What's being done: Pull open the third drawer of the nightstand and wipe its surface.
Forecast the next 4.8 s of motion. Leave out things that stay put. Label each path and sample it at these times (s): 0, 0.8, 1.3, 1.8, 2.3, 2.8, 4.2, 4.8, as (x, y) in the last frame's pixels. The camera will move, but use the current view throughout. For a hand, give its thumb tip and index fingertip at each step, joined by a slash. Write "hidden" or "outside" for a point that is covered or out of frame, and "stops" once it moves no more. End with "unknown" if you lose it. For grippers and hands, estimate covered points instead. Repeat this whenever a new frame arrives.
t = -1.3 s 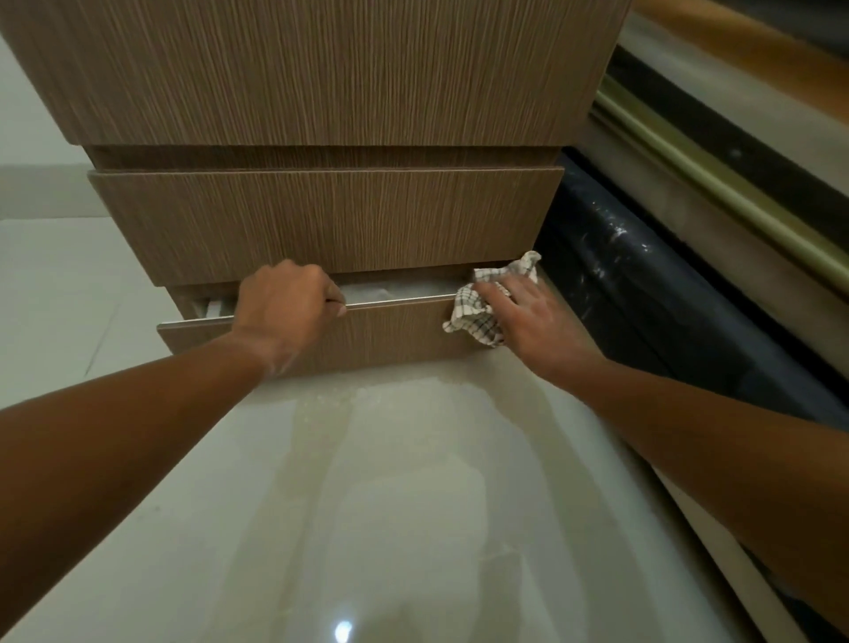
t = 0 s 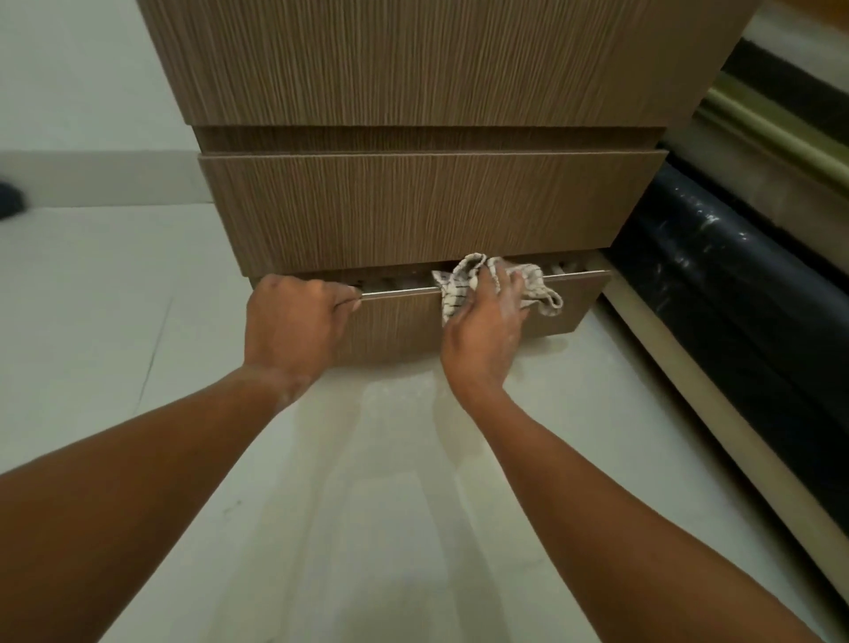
white checkered cloth: (494, 284) (556, 280) (567, 291) (620, 289) (535, 310) (552, 325) (324, 336) (296, 353)
brown wood-grain drawer: (418, 323) (421, 312) (430, 310) (431, 312) (432, 315) (429, 315) (448, 294) (427, 290)
left hand: (363, 294)/(363, 292) (345, 288)/(350, 298) (435, 277)/(440, 274) (434, 281)/(432, 279) (449, 269)/(452, 264) (449, 272)/(453, 263) (286, 282)/(305, 282) (254, 268)/(278, 292)
right hand: (476, 298)/(483, 270) (542, 285)/(545, 259) (521, 283)/(563, 271) (649, 280)/(625, 282) (523, 298)/(547, 295) (546, 319)/(543, 316) (246, 318)/(292, 315) (294, 348)/(289, 346)

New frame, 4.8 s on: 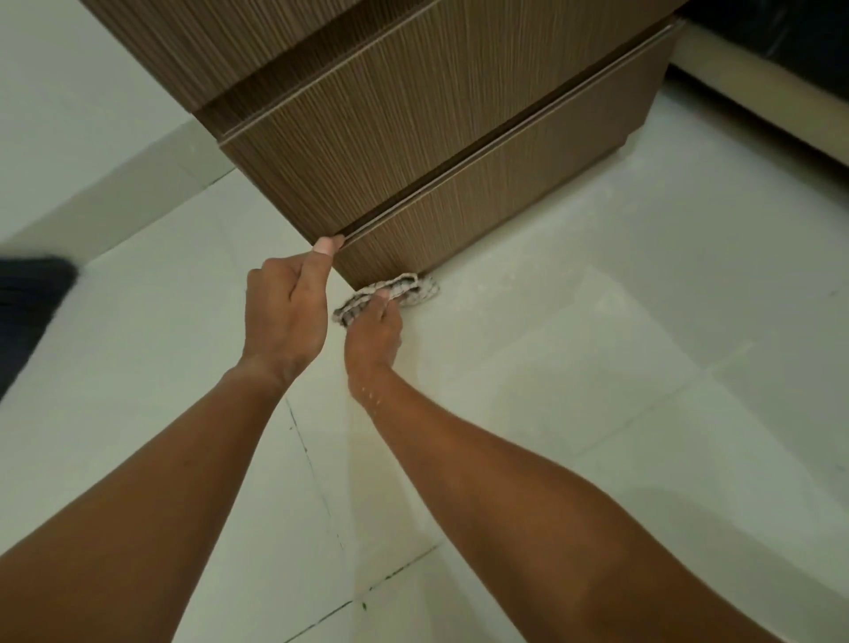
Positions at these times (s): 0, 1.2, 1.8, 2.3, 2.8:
white checkered cloth: (386, 294) (399, 215) (437, 244) (537, 202) outside
brown wood-grain drawer: (511, 172) (511, 167) (511, 163) (506, 167) (584, 81)
left hand: (326, 237)/(359, 249) (263, 232)/(319, 250) (344, 255)/(352, 251) (392, 279)/(354, 234) (557, 72)/(494, 96)
right hand: (385, 291)/(375, 290) (360, 268)/(335, 216) (390, 259)/(427, 225) (527, 204)/(527, 201) outside

